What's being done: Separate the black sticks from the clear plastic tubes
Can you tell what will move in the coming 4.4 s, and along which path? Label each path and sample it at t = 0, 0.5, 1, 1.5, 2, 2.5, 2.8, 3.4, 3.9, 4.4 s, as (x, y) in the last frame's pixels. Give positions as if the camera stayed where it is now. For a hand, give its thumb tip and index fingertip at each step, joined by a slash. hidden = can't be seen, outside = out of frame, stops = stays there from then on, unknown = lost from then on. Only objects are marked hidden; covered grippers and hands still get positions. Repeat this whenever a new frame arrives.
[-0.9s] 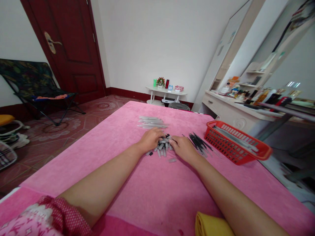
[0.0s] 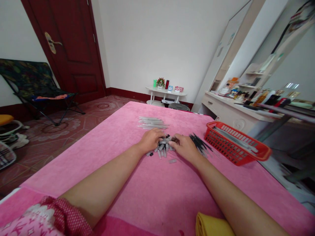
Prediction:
clear pen tube with black refill: (163, 138) (161, 135) (148, 122) (147, 123) (147, 123) (147, 123) (146, 123) (147, 124) stops
left hand: (161, 139)/(166, 139) (160, 135)/(164, 135) (156, 123)/(151, 121) stops
right hand: (170, 142)/(172, 143) (170, 141)/(172, 143) (166, 148)/(169, 147) (171, 144)/(171, 146) (172, 142)/(168, 140) (164, 146)/(157, 141) (166, 146)/(161, 144) (168, 143)/(165, 142) (173, 138)/(170, 132) (171, 141)/(168, 137)

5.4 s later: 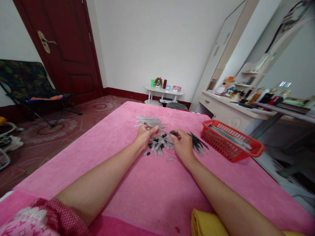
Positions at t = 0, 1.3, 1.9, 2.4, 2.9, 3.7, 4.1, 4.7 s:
clear pen tube with black refill: (157, 128) (220, 124) hidden hidden hidden hidden hidden hidden
clear plastic pen tube: hidden hidden (154, 129) (153, 129) (152, 129) (155, 130) (156, 134) (146, 126)
black refill stick: hidden hidden hidden hidden (186, 139) (173, 135) (170, 136) hidden
left hand: (160, 127)/(155, 127) (148, 125)/(149, 122) (149, 133)/(154, 129) (147, 131)/(150, 131) (148, 131)/(151, 131) (151, 132)/(157, 131) (154, 134)/(159, 133) (149, 128)/(152, 125)
right hand: (172, 136)/(170, 134) (214, 124)/(214, 122) (188, 135)/(185, 133) (172, 145)/(168, 144) (188, 139)/(188, 138) (181, 138)/(179, 139) (177, 137)/(175, 137) (148, 154)/(151, 151)

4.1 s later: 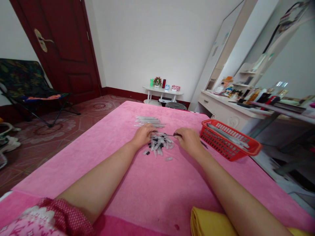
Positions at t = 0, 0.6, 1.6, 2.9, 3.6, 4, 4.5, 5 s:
clear plastic pen tube: (156, 133) (145, 126) (150, 128) (158, 134) stops
left hand: (153, 134)/(158, 133) (148, 128)/(152, 124) (152, 131)/(156, 129) (155, 136)/(160, 136) stops
right hand: (176, 136)/(174, 136) (148, 153)/(151, 150) (168, 137)/(170, 137) (172, 138)/(169, 136) (172, 138)/(169, 137) (171, 139)/(169, 137) (171, 136)/(170, 135) (170, 136)/(172, 142)

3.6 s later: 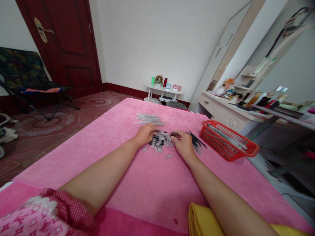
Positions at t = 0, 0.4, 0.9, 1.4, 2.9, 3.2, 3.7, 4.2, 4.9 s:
clear plastic pen tube: (158, 132) (159, 133) (160, 132) (160, 132) (156, 131) (157, 131) (157, 131) (153, 121) (155, 122)
clear pen cap: (169, 157) (169, 157) (169, 157) (169, 157) (169, 157) (169, 157) (177, 139) (177, 137) (173, 137)
left hand: (155, 133)/(161, 133) (156, 134)/(161, 134) (157, 133)/(162, 133) (158, 133)/(162, 133) (156, 131)/(161, 130) (156, 132)/(161, 131) (157, 132)/(161, 131) (156, 126)/(156, 122) (164, 125)/(157, 121)
right hand: (172, 137)/(170, 135) (172, 138)/(170, 135) (172, 135)/(170, 134) (171, 134)/(172, 140) (170, 139)/(172, 141) (172, 160)/(171, 157) (177, 140)/(176, 140) (176, 139)/(176, 138) (173, 138)/(172, 137)

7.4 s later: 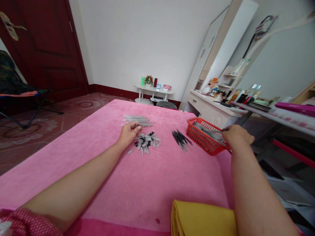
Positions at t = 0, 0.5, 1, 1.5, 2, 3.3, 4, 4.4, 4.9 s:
clear plastic pen tube: (219, 132) (213, 127) hidden hidden hidden hidden hidden hidden hidden
clear plastic pen tube: hidden hidden hidden (139, 131) (145, 130) (129, 119) (135, 125) (138, 126) (144, 129)
black refill stick: hidden hidden hidden (174, 136) (158, 134) hidden hidden hidden hidden
left hand: (143, 127)/(142, 127) (142, 129)/(142, 128) (133, 130)/(138, 125) (135, 131)/(138, 131) (142, 132)/(146, 130) (132, 121)/(135, 118) (139, 125)/(141, 122) (140, 128)/(144, 125) (144, 131)/(149, 128)
right hand: (221, 131)/(223, 132) (222, 129)/(220, 125) (186, 127)/(182, 125) (175, 141)/(177, 140) (165, 138)/(162, 137) (158, 135)/(156, 133) (149, 141)/(148, 139) (149, 141)/(149, 141) (153, 132)/(152, 133)

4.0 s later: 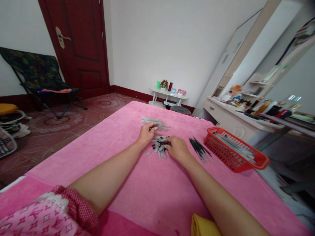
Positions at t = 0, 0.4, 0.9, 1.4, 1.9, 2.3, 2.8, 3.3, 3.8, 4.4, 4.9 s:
clear plastic pen tube: (153, 127) (157, 129) (163, 133) (163, 135) (163, 136) (165, 137) (165, 137) (165, 137) (165, 137) (164, 137) (151, 123)
left hand: (157, 128)/(160, 125) (158, 131)/(163, 129) (162, 135)/(167, 132) (162, 137)/(167, 135) (163, 138)/(168, 137) (165, 138)/(169, 138) (164, 138)/(169, 138) (164, 138)/(169, 138) (164, 138)/(169, 138) (165, 138)/(170, 139) (156, 124)/(154, 122)
right hand: (166, 146)/(164, 143) (166, 145)/(166, 145) (172, 138)/(171, 138) (172, 139)/(173, 137) (174, 140)/(173, 137) (175, 137)/(174, 141) (174, 137)/(175, 145) (173, 139)/(174, 145) (172, 139)/(174, 142) (172, 139)/(174, 144) (163, 148)/(169, 151)

